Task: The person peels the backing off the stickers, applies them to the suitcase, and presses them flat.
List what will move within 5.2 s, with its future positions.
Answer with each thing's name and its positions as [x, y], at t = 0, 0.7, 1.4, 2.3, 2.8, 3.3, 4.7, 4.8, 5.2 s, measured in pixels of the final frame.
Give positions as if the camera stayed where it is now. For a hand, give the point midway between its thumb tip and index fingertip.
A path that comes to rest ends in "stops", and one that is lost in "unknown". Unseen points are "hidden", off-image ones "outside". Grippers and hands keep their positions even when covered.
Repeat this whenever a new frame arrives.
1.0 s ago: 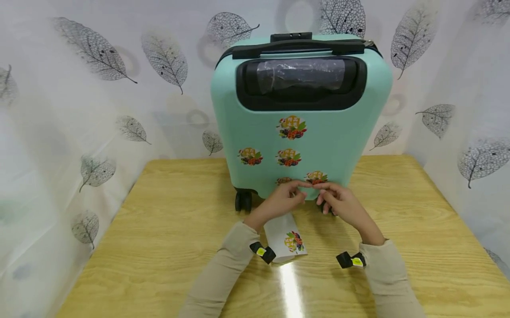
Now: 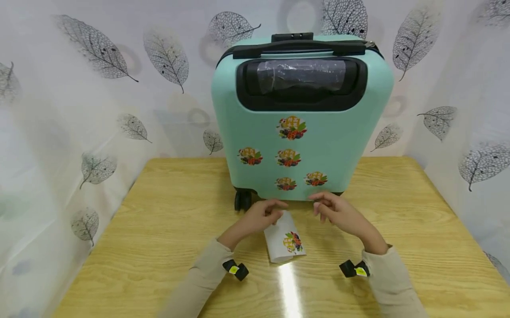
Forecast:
fruit and waffle sticker: [292, 242] [292, 242] [292, 247] hidden hidden hidden [295, 237] [295, 235] [300, 232]
left hand: [286, 210] [270, 231] [282, 236] [280, 232] [281, 234] [281, 234] [276, 232] stops
right hand: [312, 203] [305, 219] [292, 241] [285, 241] [284, 241] [285, 241] [298, 237] [301, 234] [309, 230]

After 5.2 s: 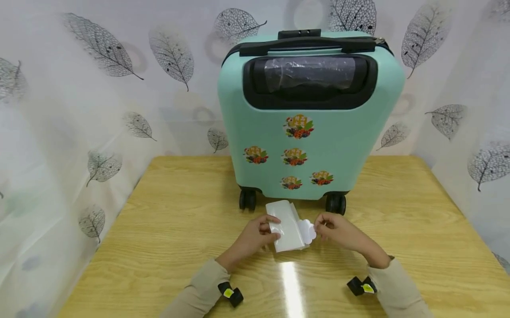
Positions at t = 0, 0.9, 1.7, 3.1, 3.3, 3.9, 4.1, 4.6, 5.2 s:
white backing sheet: [285, 226] [285, 227] [281, 234] stops
fruit and waffle sticker: [306, 231] [324, 218] [325, 213] [322, 209] [322, 207] [321, 208] [321, 213] [317, 208] [320, 208]
left hand: [280, 230] [277, 229] [280, 221] [321, 222] [319, 219] [314, 216] [311, 215] [307, 209] [309, 209]
right hand: [315, 230] [336, 218] [338, 214] [333, 214] stops

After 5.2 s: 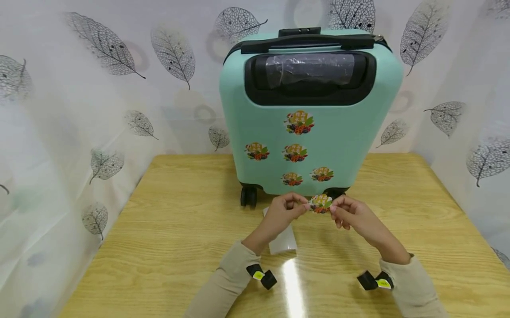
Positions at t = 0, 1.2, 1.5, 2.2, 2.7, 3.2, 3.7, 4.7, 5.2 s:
fruit and waffle sticker: [320, 204] [332, 165] [334, 157] [335, 144] [336, 142] stops
left hand: [309, 205] [315, 171] [317, 164] [319, 151] [320, 149] [322, 148] [321, 148] [326, 144] [331, 140]
right hand: [332, 211] [345, 172] [347, 163] [347, 149] [347, 147] [348, 145] [349, 144] [340, 143] [343, 140]

